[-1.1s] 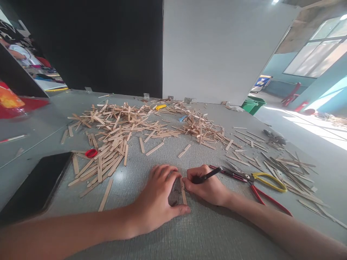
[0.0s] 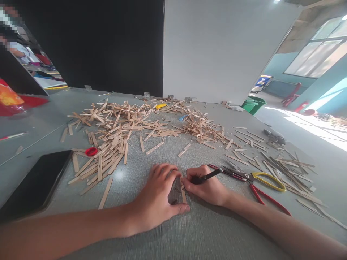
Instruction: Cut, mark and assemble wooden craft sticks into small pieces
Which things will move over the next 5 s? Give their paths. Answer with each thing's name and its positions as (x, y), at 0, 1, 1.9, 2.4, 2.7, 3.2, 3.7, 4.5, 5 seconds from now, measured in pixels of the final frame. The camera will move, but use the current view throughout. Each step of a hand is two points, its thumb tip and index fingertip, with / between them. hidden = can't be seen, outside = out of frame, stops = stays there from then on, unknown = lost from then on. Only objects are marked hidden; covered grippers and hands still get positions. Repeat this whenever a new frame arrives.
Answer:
black pen: (208, 176) (209, 171) (200, 147) (205, 159) (205, 160) (205, 161) (204, 161) (215, 177) (210, 172)
wooden craft stick: (183, 191) (183, 191) (177, 187) (181, 189) (182, 190) (181, 189) (168, 203) (177, 190) (183, 191)
left hand: (187, 211)/(182, 180) (187, 209)/(183, 179) (163, 177)/(168, 159) (172, 179)/(177, 185) (172, 178)/(176, 186) (164, 182)/(168, 192) (161, 193)/(171, 198) (178, 198)/(174, 191) (183, 206)/(184, 177)
right hand: (183, 182)/(195, 189) (183, 177)/(194, 185) (193, 161)/(199, 139) (197, 154)/(194, 149) (197, 154)/(193, 149) (196, 155)/(193, 149) (196, 155)/(193, 149) (183, 175)/(192, 179) (181, 173)/(192, 182)

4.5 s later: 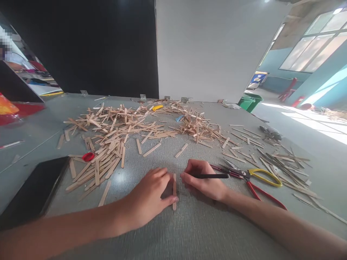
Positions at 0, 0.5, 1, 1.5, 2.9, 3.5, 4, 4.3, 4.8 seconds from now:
black pen: (210, 176) (206, 172) (205, 174) stops
wooden craft stick: (175, 191) (180, 192) stops
left hand: (175, 199)/(172, 192) (181, 207)/(181, 178) (182, 205)/(181, 177) (181, 205)/(180, 177) (182, 206)/(180, 182) stops
right hand: (179, 176)/(188, 179) (178, 174)/(189, 182) (180, 176)/(190, 184) stops

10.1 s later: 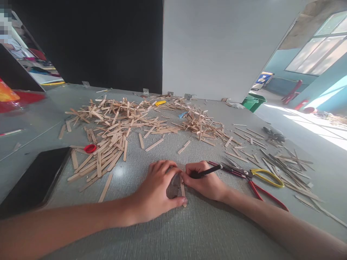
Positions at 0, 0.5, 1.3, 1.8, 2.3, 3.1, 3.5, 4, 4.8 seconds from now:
black pen: (207, 172) (206, 172) (208, 169) (208, 171) (207, 170) (207, 171) (206, 171) (206, 171) (213, 161)
left hand: (185, 201)/(185, 177) (184, 202)/(185, 177) (184, 202)/(183, 178) (184, 201)/(183, 178) (184, 202)/(183, 177) (184, 201)/(183, 178) (184, 201)/(184, 177) (186, 202)/(184, 178) (173, 177)/(180, 179)
right hand: (183, 176)/(195, 182) (183, 177)/(195, 183) (184, 174)/(195, 182) (185, 174)/(196, 180) (186, 176)/(196, 181) (184, 174)/(195, 181) (184, 176)/(196, 182) (183, 176)/(197, 182) (189, 157)/(200, 169)

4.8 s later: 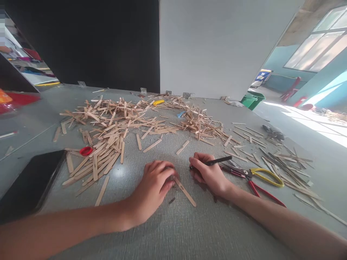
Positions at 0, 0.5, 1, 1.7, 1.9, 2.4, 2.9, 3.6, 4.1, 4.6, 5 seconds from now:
black pen: (212, 162) (217, 162) (213, 170) (207, 179) (210, 176) (210, 169) (209, 168) (210, 174) (199, 187) (198, 188) (203, 168)
wooden craft stick: (184, 191) (185, 182) (178, 169) (175, 181) (175, 174) (177, 183) (179, 180) (177, 181) (177, 183) (177, 177) (186, 169)
wooden craft stick: (139, 142) (139, 142) (139, 142) (139, 142) (139, 142) (139, 142) (139, 142) hidden hidden (145, 137) (151, 145)
left hand: (171, 179)/(178, 180) (169, 173)/(171, 181) (164, 165)/(168, 167) (180, 193)/(171, 178) (169, 180)/(172, 181) (160, 176)/(173, 173) (167, 178)/(172, 182) (143, 142)/(144, 143) unknown
right hand: (188, 158)/(198, 170) (197, 148)/(194, 157) (183, 163)/(186, 173) (183, 166)/(180, 172) (187, 161)/(183, 165) (191, 156)/(187, 155) (191, 156)/(187, 155) (190, 159)/(184, 166) (184, 173)/(178, 173) (180, 175)/(176, 173) (193, 158)/(191, 153)

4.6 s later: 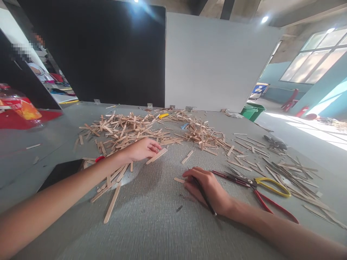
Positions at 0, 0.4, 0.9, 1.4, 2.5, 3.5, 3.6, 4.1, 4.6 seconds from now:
black pen: (204, 195) (209, 176) (218, 175) (213, 180) (206, 179) stops
wooden craft stick: (185, 183) (193, 175) (189, 168) stops
wooden craft stick: (155, 147) (162, 153) (197, 213) (185, 204) (186, 193) stops
left hand: (156, 156)/(162, 152) (175, 171)/(180, 172) (197, 216)/(193, 201) (190, 210)/(186, 196) (190, 217)/(187, 180) (187, 214)/(186, 182) (189, 211)/(186, 181) (184, 205)/(186, 179) (189, 211)/(187, 181)
right hand: (188, 182)/(183, 180) (199, 166)/(196, 161) (200, 162)/(199, 170) (188, 176)/(195, 184) (184, 178)/(194, 187) (183, 180)/(194, 188) (183, 180)/(194, 188) stops

